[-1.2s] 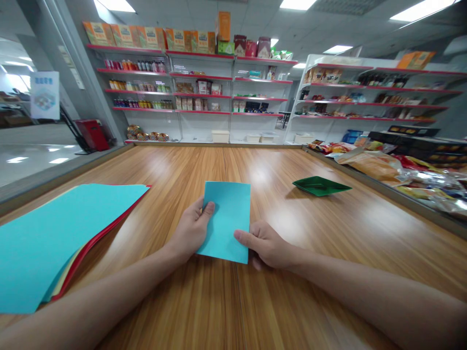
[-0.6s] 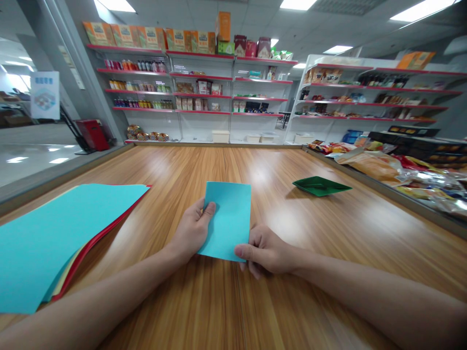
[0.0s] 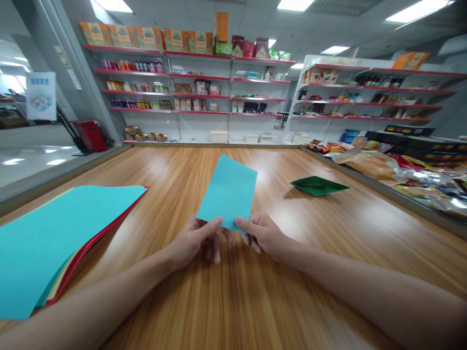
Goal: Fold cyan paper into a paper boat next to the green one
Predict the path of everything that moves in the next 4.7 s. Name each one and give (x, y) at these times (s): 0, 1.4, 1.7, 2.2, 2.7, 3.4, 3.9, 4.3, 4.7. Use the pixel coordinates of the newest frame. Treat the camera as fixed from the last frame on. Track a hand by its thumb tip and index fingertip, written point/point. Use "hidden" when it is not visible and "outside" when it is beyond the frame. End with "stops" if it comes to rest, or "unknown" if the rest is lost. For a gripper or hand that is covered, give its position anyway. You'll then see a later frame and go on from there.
folded cyan paper: (229, 193) (229, 206) (233, 194) (203, 210) (207, 200) (222, 189) (225, 189) (206, 207) (203, 209)
left hand: (226, 220)/(229, 241) (238, 238)/(227, 264) (226, 217)/(216, 239) (228, 220)/(222, 250) (225, 214)/(210, 244) (202, 194)/(192, 224) (202, 199)/(200, 220) (234, 230)/(227, 258) (231, 236)/(221, 262)
right hand: (236, 219)/(246, 245) (248, 205)/(257, 228) (255, 195)/(262, 220) (236, 225)/(243, 260) (236, 220)/(246, 251) (243, 209)/(253, 237) (246, 210)/(255, 236) (233, 235)/(243, 263) (234, 240)/(243, 263)

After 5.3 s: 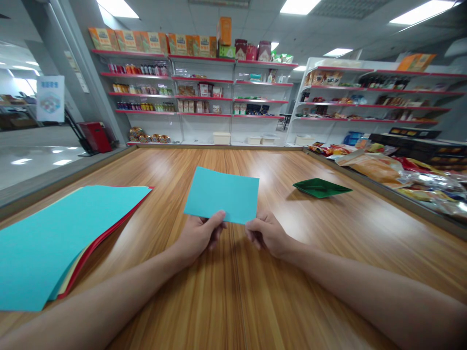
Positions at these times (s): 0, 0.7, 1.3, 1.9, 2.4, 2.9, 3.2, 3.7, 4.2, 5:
folded cyan paper: (223, 195) (231, 194) (227, 243) (228, 244) (224, 245) stops
left hand: (225, 212)/(221, 230) (223, 213)/(223, 214) (219, 203)/(216, 220) (244, 253)/(235, 221) (239, 246)/(232, 220) unknown
right hand: (245, 225)/(251, 242) (257, 199)/(255, 212) (244, 212)/(247, 228) (237, 233)/(229, 216) (239, 252)/(232, 246) (271, 288)/(262, 284) (280, 306)/(278, 302) (326, 349)/outside (296, 291)/(284, 293) (261, 244)/(255, 251)

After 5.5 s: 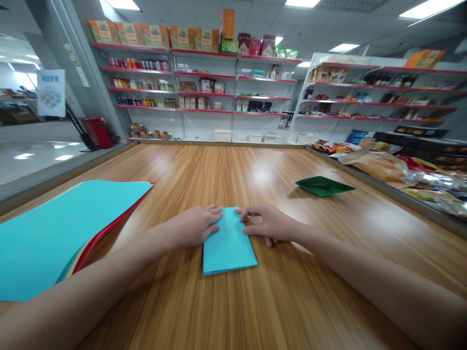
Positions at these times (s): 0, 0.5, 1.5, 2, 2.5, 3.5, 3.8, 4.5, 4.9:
folded cyan paper: (227, 240) (227, 238) (235, 236) (237, 235) (241, 229) (228, 208) (235, 194) (233, 200) (230, 202)
left hand: (219, 228)/(227, 216) (216, 282)/(222, 213) (233, 277)/(230, 212) (233, 275)/(226, 212) (236, 268)/(229, 206) (209, 196)/(209, 196) (216, 205)/(218, 204) (224, 206)/(229, 199) (223, 205)/(229, 208)
right hand: (243, 231)/(242, 224) (236, 255)/(229, 220) (226, 255)/(225, 212) (238, 225)/(244, 203) (243, 205)/(242, 215) (247, 206)/(241, 206) (257, 191)/(249, 193) (252, 193)/(250, 200) (248, 197)/(245, 204)

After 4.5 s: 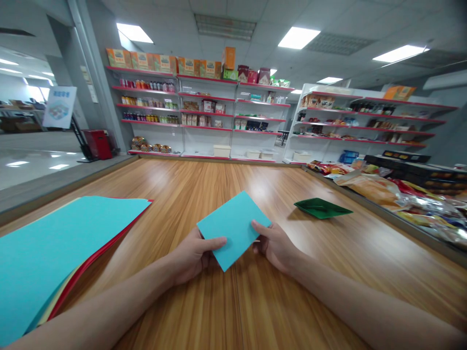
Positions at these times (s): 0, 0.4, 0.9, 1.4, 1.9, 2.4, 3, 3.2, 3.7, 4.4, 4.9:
folded cyan paper: (234, 227) (232, 230) (227, 231) (223, 223) (226, 229) (233, 234) (234, 236) (233, 239) (234, 238) (235, 237) (234, 233)
left hand: (226, 236)/(231, 226) (225, 233)/(231, 236) (217, 218)/(228, 224) (215, 220)/(223, 222) (223, 225)/(227, 227) (213, 275)/(236, 225) (213, 273)/(237, 230) (211, 271)/(237, 233) (211, 276)/(237, 230) (225, 275)/(237, 224) (238, 260)/(237, 227)
right hand: (254, 221)/(251, 227) (250, 225)/(246, 231) (241, 241)/(235, 243) (240, 251)/(245, 207) (236, 256)/(232, 224) (241, 247)/(238, 237) (239, 250)/(239, 240) (240, 247)/(238, 240) (240, 250)/(238, 241) (238, 255)/(243, 248) (238, 247)/(242, 244)

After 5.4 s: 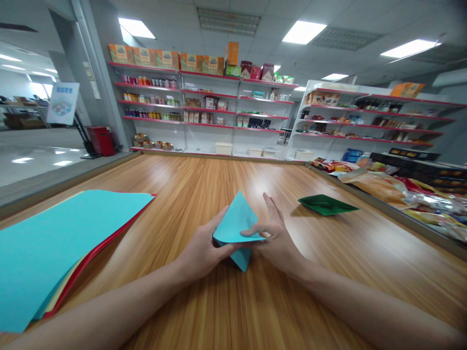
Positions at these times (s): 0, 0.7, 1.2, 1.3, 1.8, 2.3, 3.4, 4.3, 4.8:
left hand: (242, 242)/(236, 207) (229, 223)/(240, 223) (228, 219)/(243, 220) (229, 221)/(243, 219) (237, 235)/(235, 206) (226, 224)/(234, 206) (219, 216)/(230, 210) (226, 222)/(215, 228) (227, 222)/(219, 216)
right hand: (241, 240)/(243, 232) (239, 253)/(240, 244) (240, 247)/(243, 240) (240, 246)/(244, 241) (241, 241)/(244, 245) (241, 240)/(241, 239) (243, 235)/(241, 234) (244, 230)/(240, 228) (245, 230)/(243, 229)

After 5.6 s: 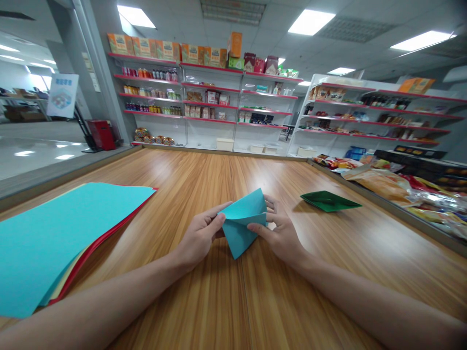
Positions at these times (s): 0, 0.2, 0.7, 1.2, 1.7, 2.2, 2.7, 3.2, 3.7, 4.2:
folded cyan paper: (243, 222) (243, 221) (244, 222) (248, 226) (243, 238) (241, 239) (241, 239) (242, 241) (244, 246) (246, 245)
left hand: (228, 214)/(237, 205) (230, 216)/(224, 216) (223, 211)/(219, 218) (233, 222)/(231, 233) (215, 252)/(228, 240) (210, 258)/(229, 240) (210, 257)/(228, 242) (213, 262)/(229, 240) (215, 268)/(234, 225) (218, 258)/(234, 225)
right hand: (250, 224)/(248, 222) (250, 223)/(248, 222) (251, 223)/(250, 223) (251, 222)/(253, 222) (247, 247)/(243, 245) (247, 249)/(243, 248) (246, 250)/(242, 249) (246, 250)/(239, 247) (242, 239)/(247, 247) (242, 229)/(254, 243)

